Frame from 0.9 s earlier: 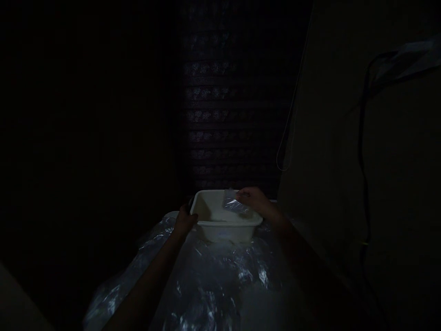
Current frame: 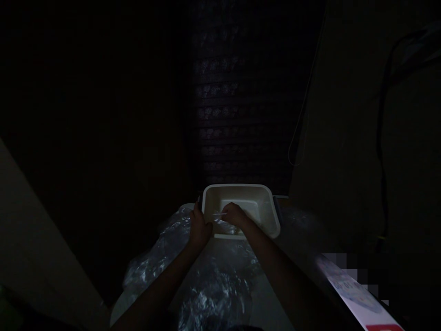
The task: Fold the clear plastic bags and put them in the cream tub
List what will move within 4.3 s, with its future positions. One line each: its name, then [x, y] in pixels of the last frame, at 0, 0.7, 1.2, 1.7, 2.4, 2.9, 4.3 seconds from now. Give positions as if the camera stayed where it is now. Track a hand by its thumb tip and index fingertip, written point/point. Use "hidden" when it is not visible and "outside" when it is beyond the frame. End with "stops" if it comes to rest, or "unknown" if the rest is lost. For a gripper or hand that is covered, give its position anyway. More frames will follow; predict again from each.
small folded clear plastic bag: [222, 223] [228, 216] hidden hidden hidden hidden hidden
clear plastic bag: [243, 258] [243, 258] [243, 258] [274, 267] [268, 267] [273, 263] [273, 258]
left hand: [207, 224]/[199, 201] [207, 213]/[203, 199] [207, 197]/[207, 194] [247, 231]/[250, 223] [242, 241]/[246, 232] [245, 239]/[248, 231] [250, 236]/[250, 223]
right hand: [222, 220]/[222, 218] [239, 209]/[236, 211] [245, 202]/[243, 205] [270, 259]/[259, 234] [262, 248]/[254, 238] [267, 234]/[266, 236] [265, 213]/[261, 216]

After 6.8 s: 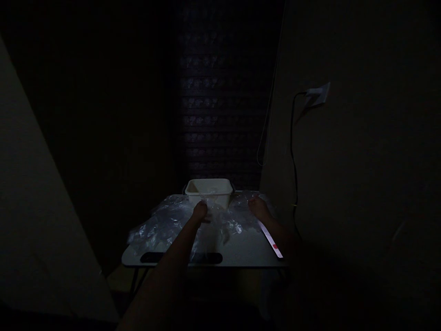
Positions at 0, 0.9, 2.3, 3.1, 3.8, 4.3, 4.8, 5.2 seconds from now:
clear plastic bag: [229, 219] [234, 213] [237, 230] [242, 236] [244, 242] [242, 241] [241, 247] [239, 248]
left hand: [207, 202]/[210, 204] [217, 191]/[221, 190] [211, 202]/[212, 204] [236, 272]/[245, 241] [232, 274]/[242, 264] [223, 254]/[220, 257] [233, 270]/[235, 277] [227, 272]/[229, 271]

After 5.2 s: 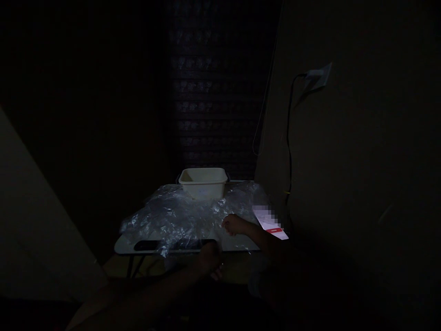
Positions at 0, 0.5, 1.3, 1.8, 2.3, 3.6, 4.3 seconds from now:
left hand: [221, 257]/[224, 256] [220, 258]/[225, 250] [229, 262]/[228, 243] [233, 272]/[240, 259] [230, 258]/[231, 239] [220, 269]/[233, 249] [228, 272]/[239, 263]
right hand: [226, 228]/[222, 231] [217, 227]/[221, 228] [232, 222]/[232, 228] [234, 221]/[233, 225] [229, 224]/[229, 227] [226, 227]/[228, 224] [226, 228]/[228, 225]

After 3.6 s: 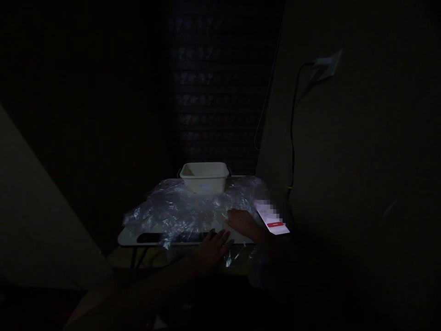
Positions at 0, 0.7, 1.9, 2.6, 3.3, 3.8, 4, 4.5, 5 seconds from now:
clear plastic bag: [238, 233] [238, 233] hidden [244, 230] stops
left hand: [221, 261]/[234, 242] [230, 263]/[240, 255] unknown

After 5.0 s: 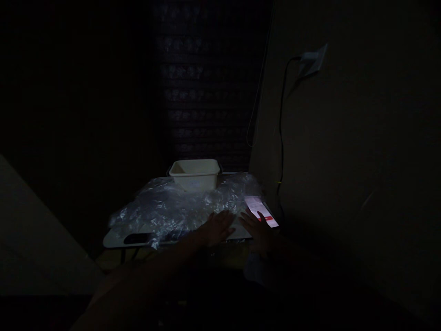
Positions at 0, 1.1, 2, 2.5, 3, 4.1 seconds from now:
left hand: [232, 231]/[235, 217] [216, 240]/[224, 233] [204, 225]/[208, 220] [207, 205]/[211, 201] [207, 243]/[217, 231] [211, 225]/[209, 235]
right hand: [245, 246]/[238, 220] [248, 230]/[240, 228] [246, 232]/[240, 232] [247, 233]/[240, 233] [245, 232]/[239, 231] [241, 223]/[244, 230]

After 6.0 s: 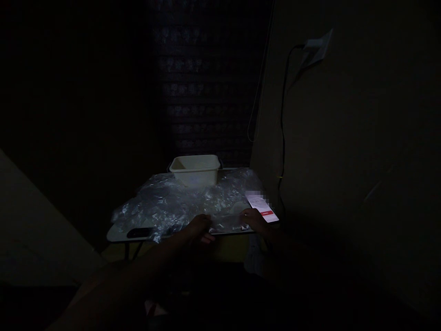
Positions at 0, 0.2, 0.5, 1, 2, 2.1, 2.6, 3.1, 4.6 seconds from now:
right hand: [241, 217]/[240, 221] [242, 218]/[238, 217] [240, 216]/[238, 215] [240, 215]/[240, 208] [243, 219]/[239, 211] [243, 219]/[239, 213] [231, 234]/[227, 217] [230, 240]/[229, 216] [238, 224]/[235, 225]

